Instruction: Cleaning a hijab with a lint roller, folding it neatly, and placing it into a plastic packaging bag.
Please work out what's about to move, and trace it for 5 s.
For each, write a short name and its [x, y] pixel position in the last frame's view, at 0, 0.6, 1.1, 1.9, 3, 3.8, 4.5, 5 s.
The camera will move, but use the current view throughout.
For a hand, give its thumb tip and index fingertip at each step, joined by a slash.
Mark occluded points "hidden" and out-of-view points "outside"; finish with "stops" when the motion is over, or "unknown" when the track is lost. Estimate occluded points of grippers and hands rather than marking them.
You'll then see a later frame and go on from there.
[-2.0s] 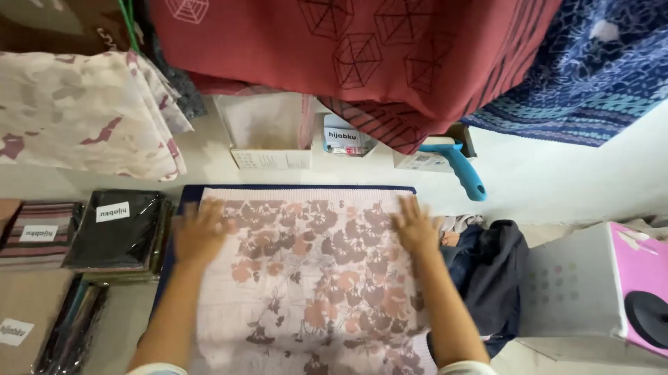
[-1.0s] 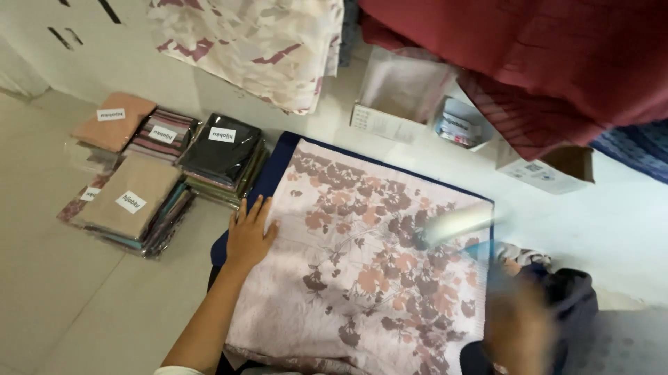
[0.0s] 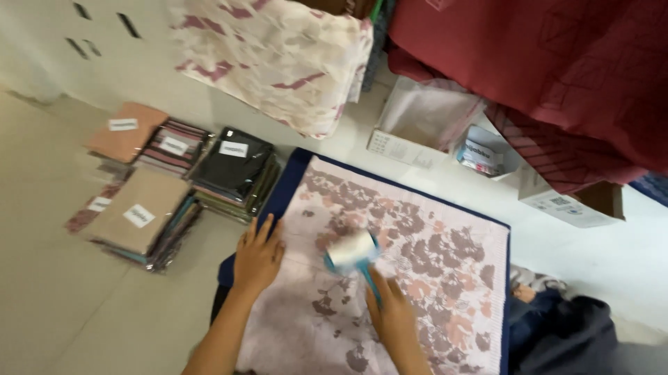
blue lint roller: [357, 258] [369, 207] [393, 322] [410, 237] [453, 292] [498, 240] [564, 359] [587, 221]
right hand: [367, 288]/[367, 269] [370, 227]/[376, 210] [399, 369]/[408, 339] [406, 263]/[420, 247] [445, 324]/[463, 308] [496, 259]/[507, 249] outside [592, 235]/[596, 220]

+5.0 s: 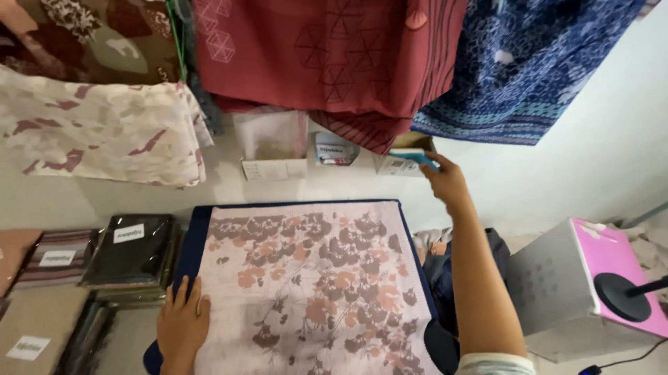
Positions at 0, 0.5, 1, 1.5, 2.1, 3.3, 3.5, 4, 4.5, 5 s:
pink floral hijab: [311, 294] [311, 294] [306, 307] [311, 301] [315, 305] [311, 270] [307, 282] stops
blue lint roller: [414, 158] [426, 161] [426, 161] [426, 161] [426, 161] [426, 161] [426, 161] [406, 149] [292, 286] [211, 224]
left hand: [206, 300]/[198, 280] [175, 336]/[177, 332] [199, 359]/[185, 362] outside/[198, 374] outside [219, 220]/[212, 220] [206, 218]/[200, 222] [194, 299]/[189, 311] [196, 298]/[188, 297] [195, 301]/[192, 306]
right hand: [423, 166]/[424, 156] [445, 309]/[442, 301] [424, 332]/[433, 323] [423, 344]/[420, 341] [455, 372]/[446, 363] [402, 214]/[405, 211] [425, 210]/[421, 205] [412, 159]/[419, 146] [314, 297]/[304, 279] [228, 240]/[221, 227]

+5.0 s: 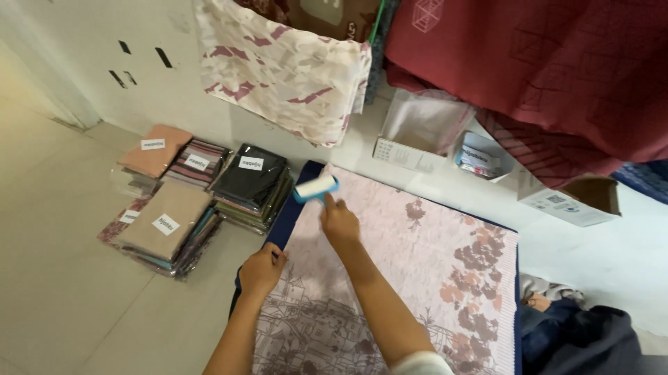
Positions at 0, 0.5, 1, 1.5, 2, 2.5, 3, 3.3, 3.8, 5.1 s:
blue lint roller: [318, 192] [409, 322] [375, 199] [438, 343] [428, 210] [460, 358] [476, 225] [479, 328] [509, 263] [622, 200]
left hand: [283, 256]/[278, 258] [285, 258]/[279, 258] [324, 235]/[317, 214] [328, 237]/[318, 212] [458, 348]/[439, 282] unknown
right hand: [327, 212]/[326, 197] [411, 359]/[414, 335] [377, 222]/[381, 209] outside/[448, 360] [423, 236]/[434, 220] outside/[465, 374] [468, 250]/[479, 236] [471, 369]/[489, 350] [503, 288]/[516, 276] [620, 222]/[631, 205]

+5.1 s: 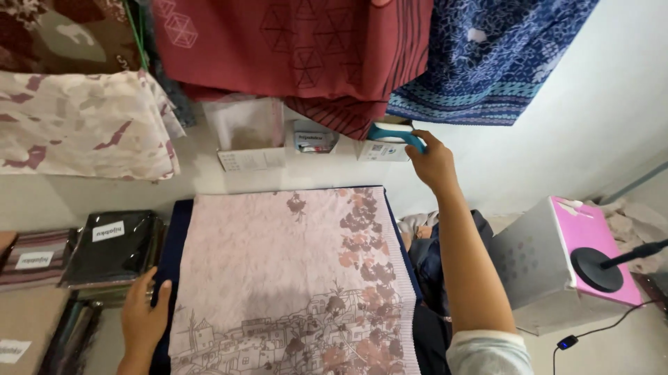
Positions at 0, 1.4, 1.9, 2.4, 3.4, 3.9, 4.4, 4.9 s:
pink floral hijab: [292, 283] [290, 297] [289, 262] [290, 268] [285, 262] [288, 261] [281, 253] [281, 253]
blue lint roller: [397, 134] [398, 153] stops
left hand: [169, 286]/[155, 271] [148, 323]/[151, 322] [176, 192]/[172, 199] [196, 210]/[186, 212] [170, 326]/[162, 340] [170, 327]/[161, 339] [160, 330]/[148, 327] [154, 317]/[146, 313]
right hand: [411, 150]/[413, 136] [431, 291]/[425, 284] [384, 189]/[389, 201] [374, 200]/[378, 206] [389, 295]/[400, 296] [411, 295]/[433, 282] [418, 181]/[432, 167] [403, 196]/[407, 180]

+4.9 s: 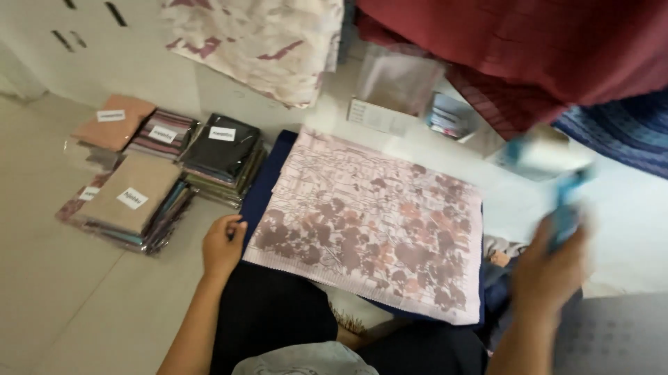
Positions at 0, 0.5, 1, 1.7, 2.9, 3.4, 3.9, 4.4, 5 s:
blue lint roller: [556, 175] [299, 194] [333, 237] [330, 148] [389, 211] [424, 268] [430, 227] [472, 278] [476, 278]
left hand: [244, 226]/[239, 219] [271, 219]/[270, 203] [273, 219]/[271, 201] [269, 220]/[268, 203] [314, 209]/[306, 185] stops
right hand: [541, 225]/[558, 210] [313, 217]/[311, 196] [344, 267]/[343, 247] [332, 167]/[333, 156] [388, 242]/[398, 226] [422, 303]/[434, 286] [428, 257]/[439, 242] [467, 313]/[483, 296] [470, 313]/[485, 295]

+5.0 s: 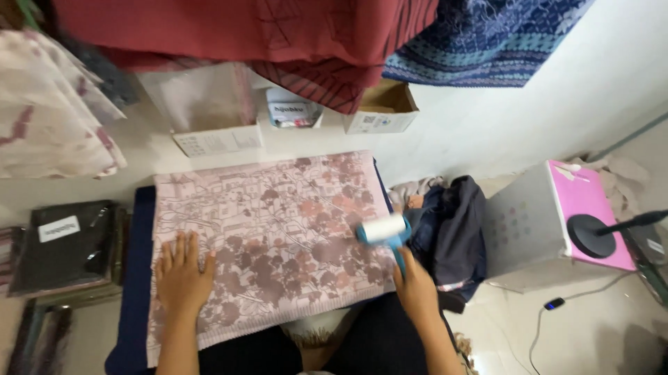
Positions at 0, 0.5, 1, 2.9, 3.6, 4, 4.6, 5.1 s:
pink floral hijab: [273, 245] [273, 245] [273, 245] [279, 228] [284, 257] [286, 288] [284, 275] [277, 260]
blue lint roller: [387, 236] [418, 219] [391, 103] [408, 122] stops
left hand: [213, 255]/[191, 234] [211, 255]/[190, 235] [208, 253]/[186, 232] [143, 302]/[149, 298] [180, 288]/[179, 282] unknown
right hand: [395, 270]/[400, 248] [437, 253]/[441, 228] [406, 119]/[407, 100] [422, 252]/[416, 253] [394, 253]/[389, 245] [456, 306]/[446, 304] [417, 292]/[414, 288] [395, 171]/[393, 170]

